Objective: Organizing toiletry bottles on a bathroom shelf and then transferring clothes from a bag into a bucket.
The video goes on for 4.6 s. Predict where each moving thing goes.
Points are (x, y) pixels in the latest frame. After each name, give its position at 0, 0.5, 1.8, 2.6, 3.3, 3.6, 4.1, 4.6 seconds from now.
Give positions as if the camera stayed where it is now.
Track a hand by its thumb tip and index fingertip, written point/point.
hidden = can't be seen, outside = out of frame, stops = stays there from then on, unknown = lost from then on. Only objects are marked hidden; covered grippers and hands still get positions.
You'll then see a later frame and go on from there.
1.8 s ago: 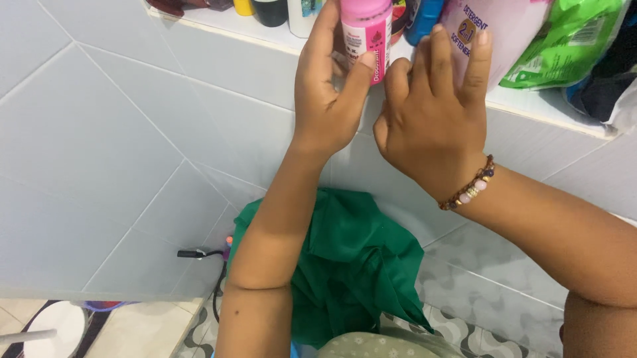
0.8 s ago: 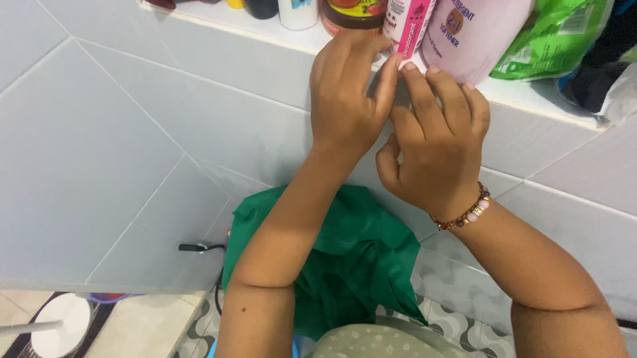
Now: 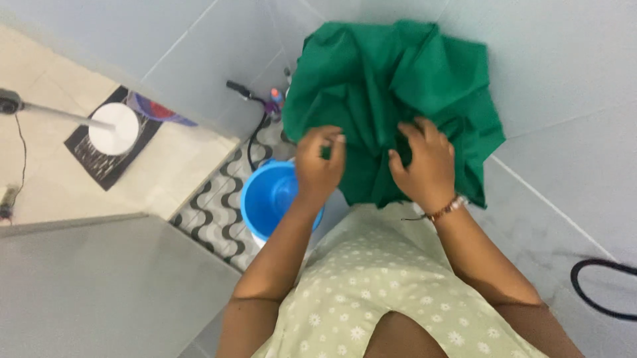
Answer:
green fabric bag: (388, 104) (367, 91) (437, 119) (434, 130) (428, 120) stops
off-white garment: hidden hidden (502, 88) (502, 88) (502, 88) (502, 88) (447, 109) (411, 101)
left hand: (340, 136)/(336, 128) (345, 111)/(342, 109) (392, 91)/(416, 54) (391, 82)/(425, 51) (415, 139)/(427, 96) (385, 173)/(412, 106) (414, 147)/(420, 121) (374, 137)/(376, 82)
right hand: (396, 153)/(397, 128) (397, 143)/(388, 133) (406, 131)/(433, 92) (475, 128)/(515, 81) (429, 131)/(435, 111) (423, 190)/(437, 120) (420, 150)/(429, 124) (442, 153)/(469, 96)

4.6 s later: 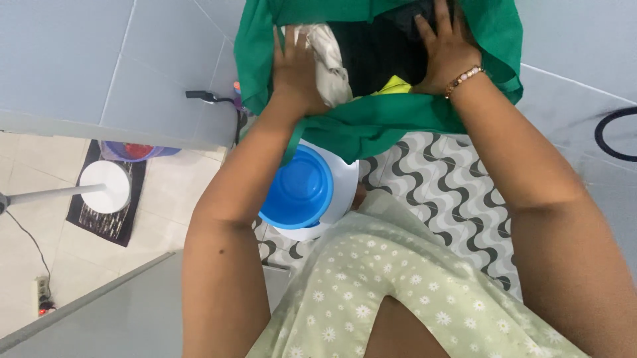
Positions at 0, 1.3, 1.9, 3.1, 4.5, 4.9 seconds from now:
green fabric bag: (380, 65) (399, 82) (399, 82) (399, 82) (380, 97) (395, 103)
small black garment: (370, 55) (323, 142) (231, 181) (279, 215) stops
black garment with straps: (408, 32) (408, 32) hidden (395, 47) (388, 85) (331, 153)
off-white garment: (328, 64) hidden (352, 74) stops
left hand: (329, 103)/(309, 41) (345, 105)/(338, 65) (246, 173)/(250, 157) (386, 82)/(391, 69) (372, 106)/(333, 54) (339, 153)/(333, 123)
right hand: (411, 91)/(418, 13) (392, 129)/(371, 82) (281, 173)/(270, 161) (409, 50)/(405, 45) (409, 77)/(434, 67) (387, 127)/(391, 124)

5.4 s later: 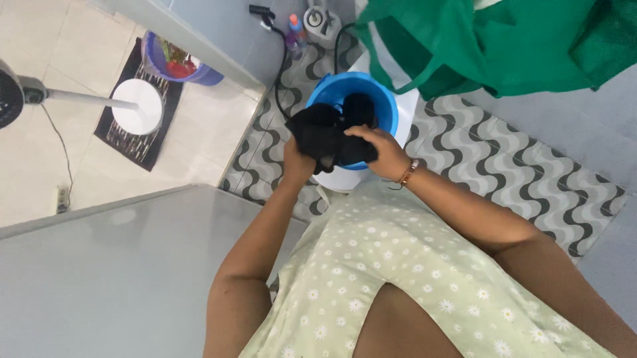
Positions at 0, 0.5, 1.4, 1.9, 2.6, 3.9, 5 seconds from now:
green fabric bag: (498, 42) (498, 42) (498, 42) (498, 42) (448, 26) (455, 33) (435, 14)
black garment with straps: (328, 137) (352, 117) (347, 137) stops
gray underwear with light trim: hidden hidden hidden hidden (438, 22) outside outside
bulky black garment: hidden hidden hidden hidden hidden (479, 0) outside
off-white garment: outside outside outside outside (404, 20) (414, 47) (414, 47)
left hand: (316, 146)/(315, 128) (335, 123)/(320, 105) (359, 149)/(360, 148) (494, 36)/(496, 32) (372, 42)/(363, 11) outside outside
right hand: (364, 154)/(347, 133) (376, 143)/(376, 107) (390, 134)/(384, 132) outside (447, 29)/(453, 9) (435, 72)/(483, 27) (413, 17)/outside

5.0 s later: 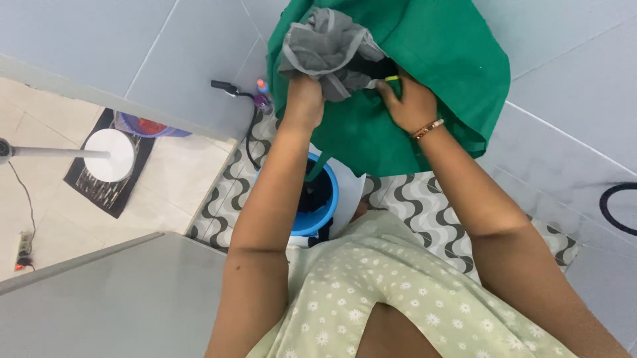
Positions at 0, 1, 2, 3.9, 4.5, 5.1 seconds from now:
green fabric bag: (398, 85) (429, 98) (429, 98) (387, 89) (362, 89) (360, 93)
gray underwear with light trim: (328, 52) (319, 74) (185, 163) (295, 210) stops
bulky black garment: (378, 68) (407, 60) (267, 139) (305, 202) stops
left hand: (316, 57)/(324, 47) (339, 89)/(355, 77) (242, 160)/(242, 136) (316, 13)/(311, 15) (365, 82)/(315, 21) (358, 61)/(324, 20)
right hand: (381, 86)/(393, 63) (370, 117)/(359, 105) (384, 140)/(378, 133) (442, 27)/(451, 13) (383, 71)/(393, 46) (375, 77)/(366, 69)

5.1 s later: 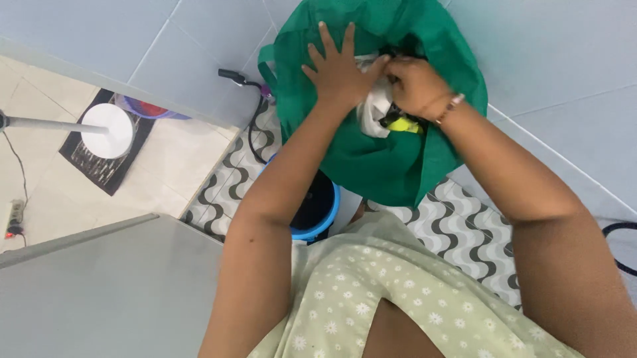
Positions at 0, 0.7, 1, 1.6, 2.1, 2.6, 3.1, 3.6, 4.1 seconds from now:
green fabric bag: (376, 99) (383, 96) (392, 107) (384, 119) (375, 108) (372, 97) (375, 100) (399, 107) (391, 97)
bunch of gray lace and black bras: hidden hidden (444, 88) (425, 110) (405, 123) (405, 123) (405, 123) (447, 92) hidden
off-white garment: (374, 101) (374, 101) (374, 101) (374, 101) (374, 101) (374, 101) (374, 101) (382, 63) (382, 90)
left hand: (377, 66)/(349, 21) (360, 79)/(358, 24) (364, 63)/(358, 5) (379, 89)/(375, 49) (336, 34)/(339, 20) (323, 69)/(326, 21) (324, 99)/(291, 80) (337, 101)/(354, 97) (327, 94)/(325, 83)
right hand: (394, 85)/(386, 76) (414, 50)/(411, 25) (437, 73)/(420, 60) (425, 69)/(421, 46) (382, 126)/(409, 86) (406, 72)/(405, 41) (417, 76)/(426, 48) (420, 55)/(426, 28) (419, 66)/(419, 41)

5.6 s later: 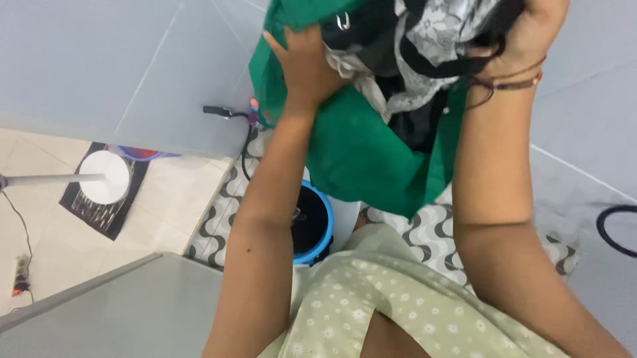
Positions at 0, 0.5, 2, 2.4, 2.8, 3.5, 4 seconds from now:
green fabric bag: (363, 114) (375, 115) (379, 113) (371, 124) stops
bunch of gray lace and black bras: (428, 45) (340, 61) (318, 107) (348, 118) (343, 136) (396, 136) (364, 120)
left hand: (358, 68)/(313, 14) (376, 98)/(341, 46) (289, 89)/(313, 89) (323, 106)/(331, 103) (361, 110)/(356, 92) (331, 90)/(343, 80) (331, 106)/(340, 107)
right hand: (491, 3)/outside (357, 103)/(352, 50) (391, 72)/(419, 23) (372, 62)/(390, 36) (405, 86)/(390, 64) (397, 115)/(397, 85) (361, 162)/(347, 150)

